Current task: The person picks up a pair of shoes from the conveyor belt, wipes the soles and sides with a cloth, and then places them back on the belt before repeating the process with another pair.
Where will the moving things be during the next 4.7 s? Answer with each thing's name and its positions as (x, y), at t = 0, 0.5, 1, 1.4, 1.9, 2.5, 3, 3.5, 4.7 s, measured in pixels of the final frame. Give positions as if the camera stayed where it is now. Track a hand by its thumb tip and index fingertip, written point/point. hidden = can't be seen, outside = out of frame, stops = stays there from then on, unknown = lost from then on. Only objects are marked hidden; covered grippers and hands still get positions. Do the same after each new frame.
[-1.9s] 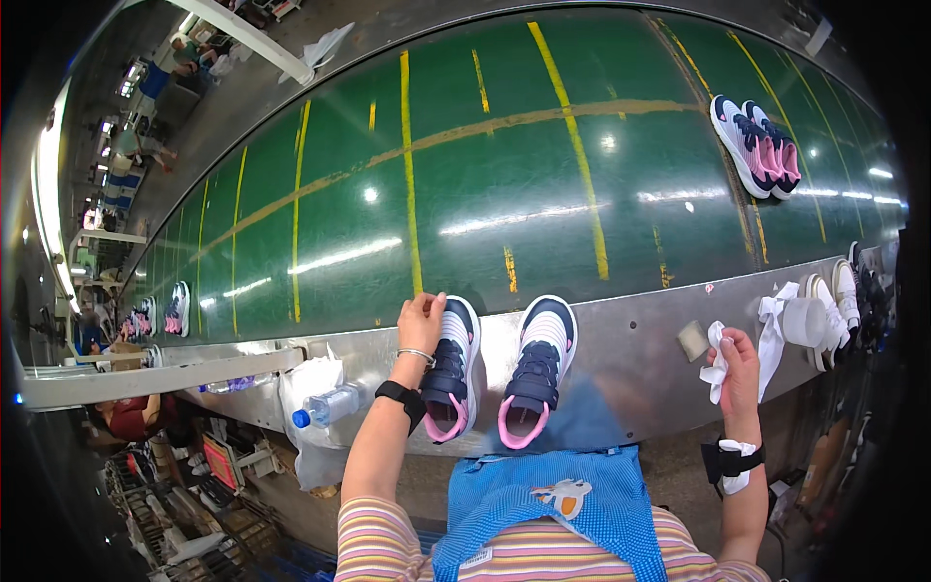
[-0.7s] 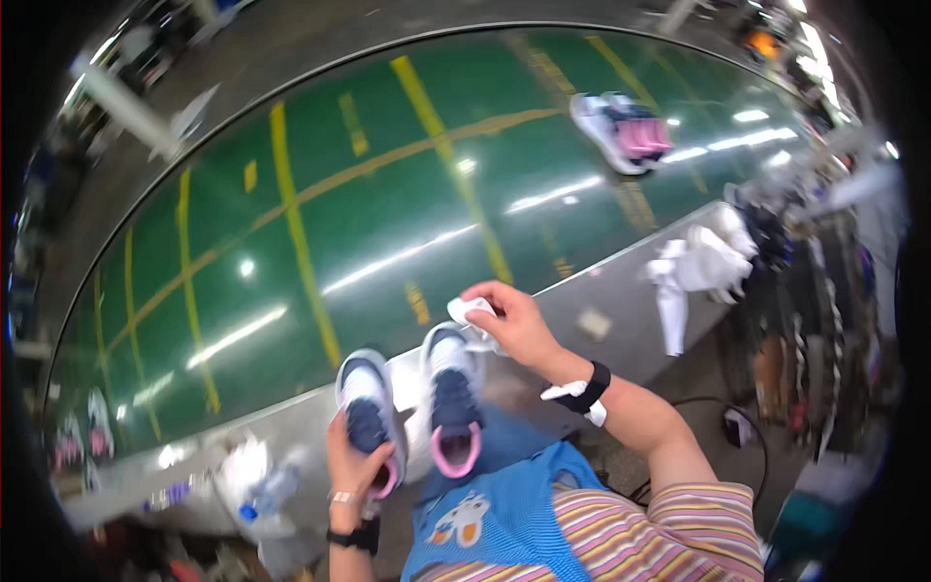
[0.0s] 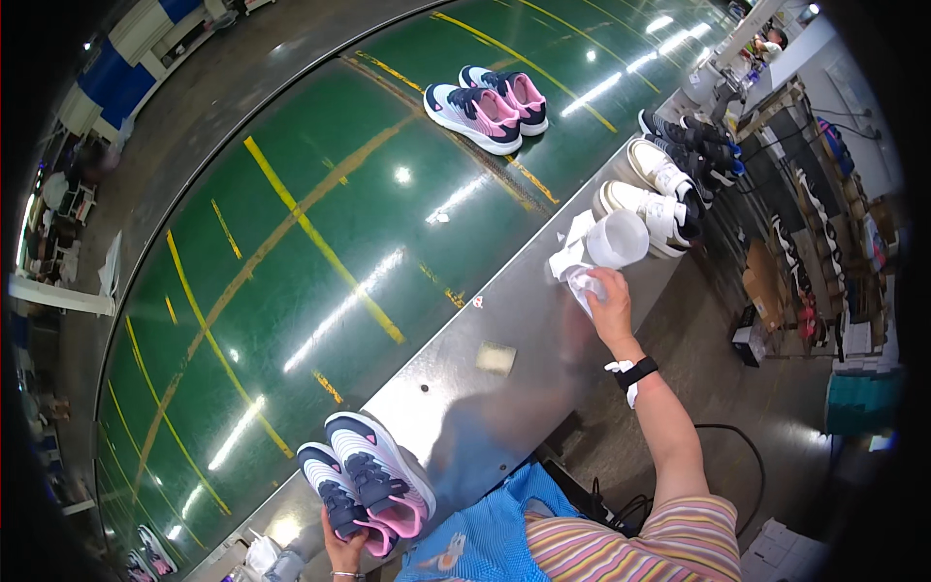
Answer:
navy, white and pink sneaker (left foot): (342, 498) (365, 474) (368, 475) (369, 478) (354, 501) (360, 507) (371, 486) (364, 485) (382, 482)
navy, white and pink sneaker (right foot): (381, 471) (390, 455) (407, 453) (412, 454) (414, 462) (418, 463) (425, 460) (436, 456) (413, 458)
small white wiping cloth: (585, 285) (580, 251) stops
left hand: (367, 534)/(327, 506) (377, 509)/(347, 488) (364, 494)/(371, 475) (371, 501)/(355, 479) (361, 524)/(322, 508) (361, 530)/(326, 517) (395, 525)/(345, 506) (390, 500)/(326, 470) (389, 504)/(357, 475)
right hand: (591, 292)/(592, 274) (433, 473)/(426, 436) (439, 457)/(425, 450) (449, 469)/(436, 440) (458, 467)/(446, 430) (469, 457)/(454, 428) (476, 478)/(471, 424) (486, 489)/(483, 422) (469, 479)/(455, 424)

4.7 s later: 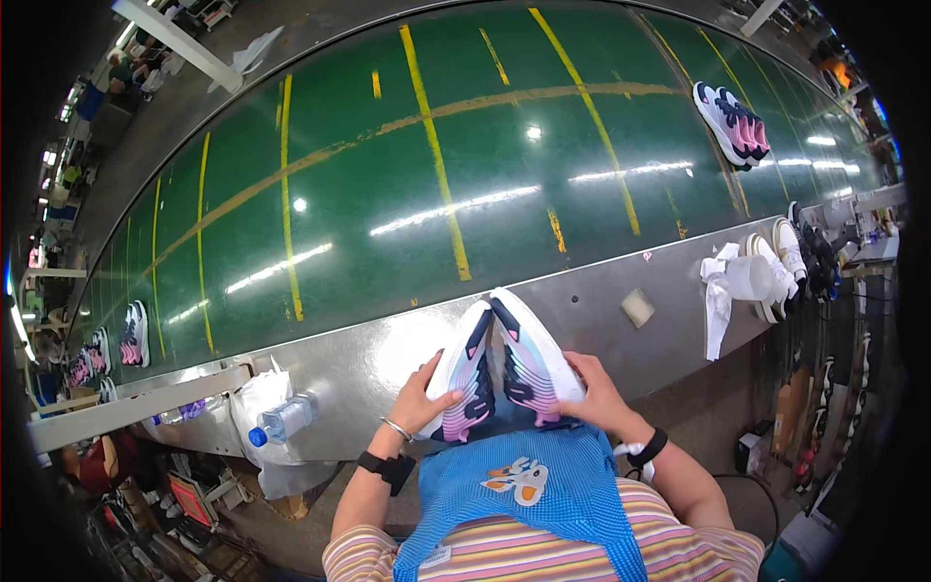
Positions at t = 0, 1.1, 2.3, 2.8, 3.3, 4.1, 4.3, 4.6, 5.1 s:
navy, white and pink sneaker (left foot): (463, 372) (429, 321) (441, 347) (443, 351) (439, 345) (417, 358) (416, 364) (430, 396) (471, 406)
navy, white and pink sneaker (right foot): (532, 358) (527, 294) (529, 334) (511, 340) (507, 334) (510, 329) (523, 336) stops
left hand: (462, 396)/(436, 354) (396, 304)/(421, 300) (431, 368)/(441, 354) (451, 375)/(455, 348) (445, 369)/(456, 349) (401, 362)/(432, 350) (400, 373)/(433, 366) (354, 404)/(371, 392) (450, 406)/(449, 385)
right hand: (554, 406)/(573, 348) (551, 296)/(548, 272) (539, 368)/(531, 347) (518, 367)/(508, 356) (510, 356)/(498, 348) (540, 362)/(542, 332) (515, 397)/(525, 326) (456, 441)/(459, 361) (688, 320)/(695, 308)

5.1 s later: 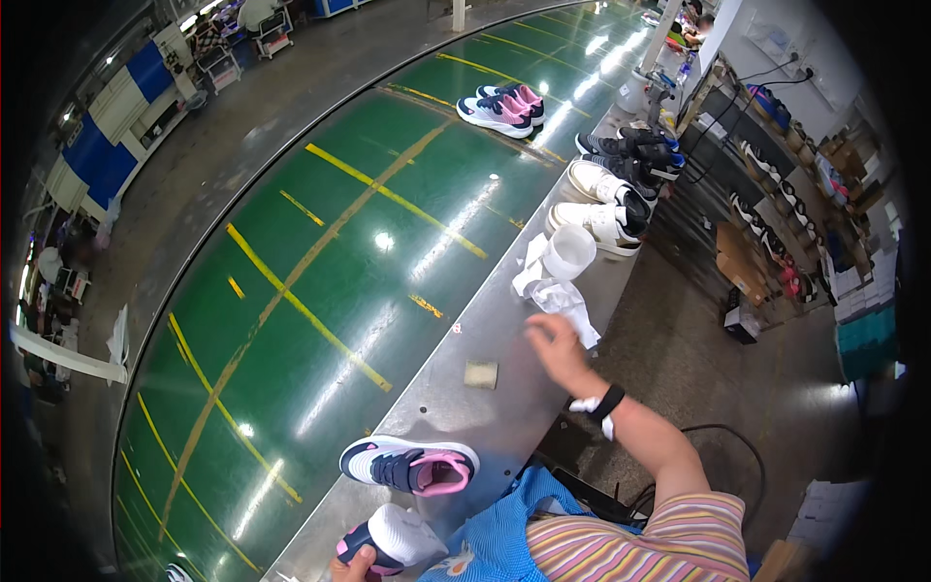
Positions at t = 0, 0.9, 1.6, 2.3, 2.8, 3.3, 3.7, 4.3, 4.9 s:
navy, white and pink sneaker (left foot): (390, 540) (382, 564) (402, 575) (403, 578) (410, 578) (413, 578) outside stops
small white wiping cloth: (554, 295) (404, 527) (392, 541) (376, 565) outside (396, 575) outside outside outside
left hand: (369, 550)/(368, 534) (407, 576)/(401, 566) outside/(415, 576) outside/(409, 581) outside/(421, 577) outside/(419, 575) outside/(412, 581) outside/(403, 581) outside
right hand: (527, 347)/(526, 332) (427, 525)/(416, 517) (396, 547)/(393, 540) (382, 573)/(378, 568) outside (404, 575)/(394, 576) outside stops

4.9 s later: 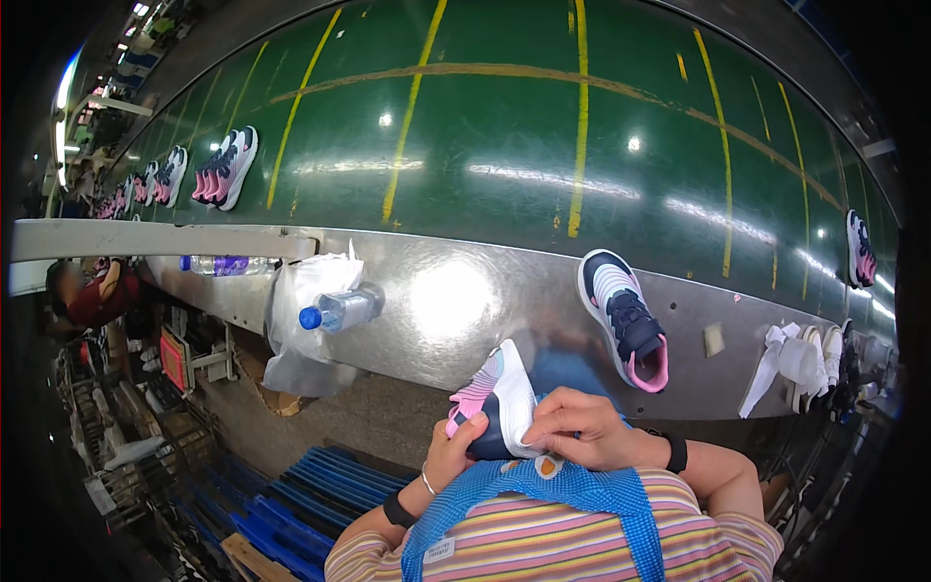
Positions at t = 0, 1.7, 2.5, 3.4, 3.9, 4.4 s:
navy, white and pink sneaker (left foot): (496, 403) (516, 389) (558, 326) (631, 274) (762, 125) (774, 119)
navy, white and pink sneaker (right foot): (624, 320) (624, 320) (624, 320) (694, 288) (796, 134) (802, 140)
small white wiping cloth: (532, 444) (549, 340) (781, 349) stops
left hand: (477, 417)/(491, 401) (499, 451)/(503, 435) (549, 414)/(551, 385) (534, 326)/(538, 295) (530, 353)/(515, 337) (536, 327)/(533, 307)
right hand: (538, 444)/(527, 439) (548, 343)/(547, 338) (730, 367)/(751, 349) (639, 353)/(641, 328) (778, 161)/(779, 147) (764, 151)/(770, 126)

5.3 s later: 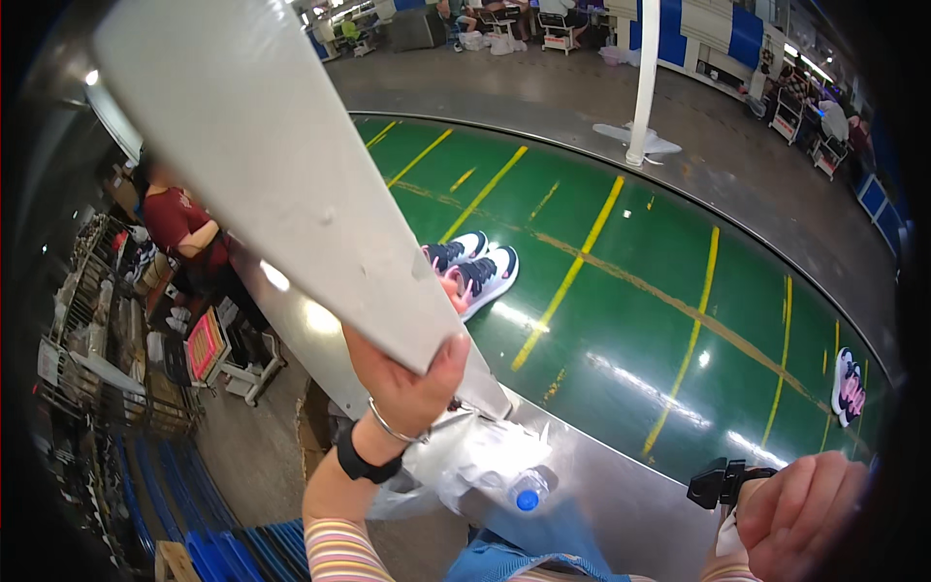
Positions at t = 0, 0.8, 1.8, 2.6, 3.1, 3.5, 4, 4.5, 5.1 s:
navy, white and pink sneaker (left foot): (455, 255) (452, 275) (630, 517) (645, 515) (608, 515) (602, 520) (640, 522) (624, 525) (637, 522)
navy, white and pink sneaker (right foot): (484, 281) (495, 288) (665, 535) (675, 541) (677, 555) (678, 563) (685, 537) (660, 547) (680, 540)
left hand: (464, 342)/(394, 251) (393, 371)/(319, 272) (582, 547)/(570, 497) (621, 533)/(630, 528) (580, 526)/(593, 505) (574, 516)/(590, 490) (593, 556)/(620, 517) (604, 525)/(609, 503) (631, 515)/(630, 496)

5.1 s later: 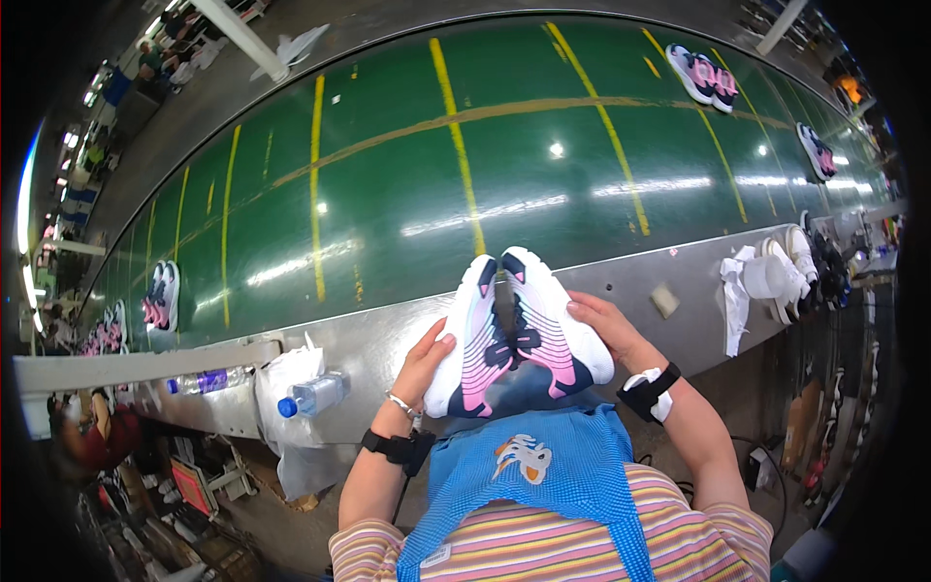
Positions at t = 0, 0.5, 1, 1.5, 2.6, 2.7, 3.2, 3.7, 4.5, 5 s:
navy, white and pink sneaker (left foot): (470, 340) (467, 343) (449, 310) (470, 311) (493, 293) (493, 293) (490, 309) (569, 239) (688, 122) (137, 466)
navy, white and pink sneaker (right foot): (551, 323) (552, 322) (544, 293) (545, 300) (562, 296) (561, 297) (558, 313) (618, 236) (411, 339) (127, 467)
left hand: (450, 339)/(449, 321) (444, 337)/(445, 320) (407, 306)/(437, 294) (440, 311)/(478, 298) (553, 348)/(563, 302) (550, 346)/(559, 299) (471, 361)/(460, 330) (499, 340)/(494, 319) (405, 454)/(400, 463) (242, 384)/(208, 367)
right hand: (568, 306)/(558, 297) (565, 304)/(554, 295) (582, 263)/(550, 261) (575, 282)/(544, 273) (591, 303)/(559, 297) (590, 304)/(559, 298) (560, 377)/(557, 359) (600, 298)/(595, 284) (638, 147)/(631, 127) (151, 382)/(118, 321)

